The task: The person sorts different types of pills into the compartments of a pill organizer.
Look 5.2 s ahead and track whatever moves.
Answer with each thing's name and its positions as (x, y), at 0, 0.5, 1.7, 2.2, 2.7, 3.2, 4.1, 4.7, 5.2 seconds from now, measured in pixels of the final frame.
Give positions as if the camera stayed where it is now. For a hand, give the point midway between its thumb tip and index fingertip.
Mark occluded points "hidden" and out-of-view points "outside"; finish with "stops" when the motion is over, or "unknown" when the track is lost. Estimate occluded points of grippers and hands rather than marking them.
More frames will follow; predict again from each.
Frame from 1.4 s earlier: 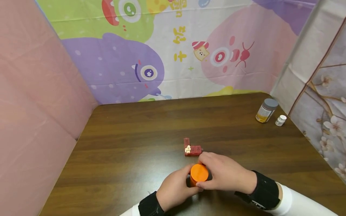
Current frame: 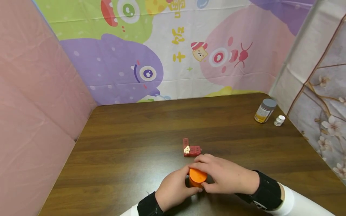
orange pill bottle: (195, 184) (195, 182) (195, 184) (194, 183) (194, 184) (206, 172) (245, 119) stops
orange bottle cap: (198, 175) (198, 173) (198, 174) (198, 174) (198, 174) (212, 158) (249, 108) stops
left hand: (197, 174) (197, 174) (197, 173) (198, 172) (197, 173) (191, 173) (178, 171) (176, 166) (177, 148)
right hand: (192, 173) (192, 173) (192, 173) (192, 174) (191, 174) (203, 157) (241, 109) (242, 104) (193, 147)

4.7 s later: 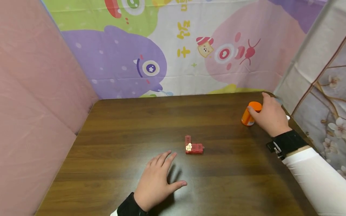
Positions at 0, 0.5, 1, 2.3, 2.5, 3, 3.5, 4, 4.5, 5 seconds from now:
left hand: (179, 164) (180, 146) (185, 139) (187, 143) (187, 143) (187, 143) (187, 146) (188, 149) (187, 147) (187, 145)
right hand: (247, 102) (196, 145) (190, 148) (190, 150) (189, 150) (192, 149) stops

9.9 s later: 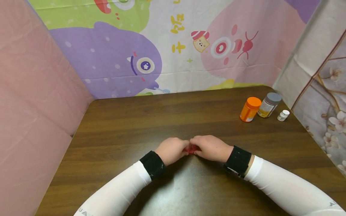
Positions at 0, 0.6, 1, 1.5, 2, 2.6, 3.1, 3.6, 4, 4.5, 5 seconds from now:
left hand: (185, 150) (185, 150) (185, 148) (190, 149) (189, 150) (190, 144) (188, 138) unknown

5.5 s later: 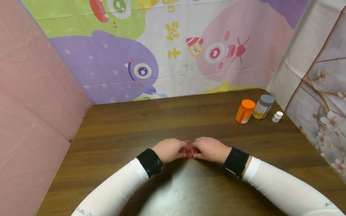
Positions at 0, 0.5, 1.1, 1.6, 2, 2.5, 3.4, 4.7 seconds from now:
red pill organizer: (189, 152) (189, 153) (178, 154) stops
gray pill bottle with yellow label: (262, 110) (262, 110) (262, 110) (262, 110) (260, 110) (260, 112) (193, 168) (186, 165)
gray bottle cap with orange inside: (267, 100) (267, 100) (267, 100) (267, 100) (265, 100) (266, 102) (197, 158) (189, 158)
left hand: (184, 151) (185, 148) (171, 152) (164, 160) unknown
right hand: (191, 152) (191, 152) (199, 140) (261, 96) (258, 101) (258, 102) (192, 157) (182, 158)

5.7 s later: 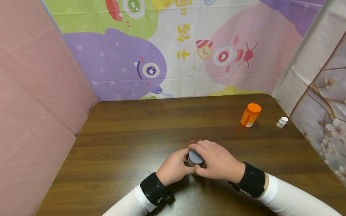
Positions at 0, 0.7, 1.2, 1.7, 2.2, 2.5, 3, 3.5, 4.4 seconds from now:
gray pill bottle with yellow label: (193, 165) (193, 164) (192, 164) (196, 163) (197, 163) (197, 163) (197, 162) (195, 159) (186, 145)
gray bottle cap with orange inside: (196, 157) (196, 157) (196, 156) (202, 150) (236, 140) (239, 139) stops
left hand: (195, 159) (196, 159) (196, 160) (198, 159) (198, 158) (198, 158) (198, 158) (195, 154) (186, 143)
right hand: (189, 154) (189, 153) (188, 153) (194, 147) (227, 138) (235, 141) (235, 136) (229, 134) (214, 141)

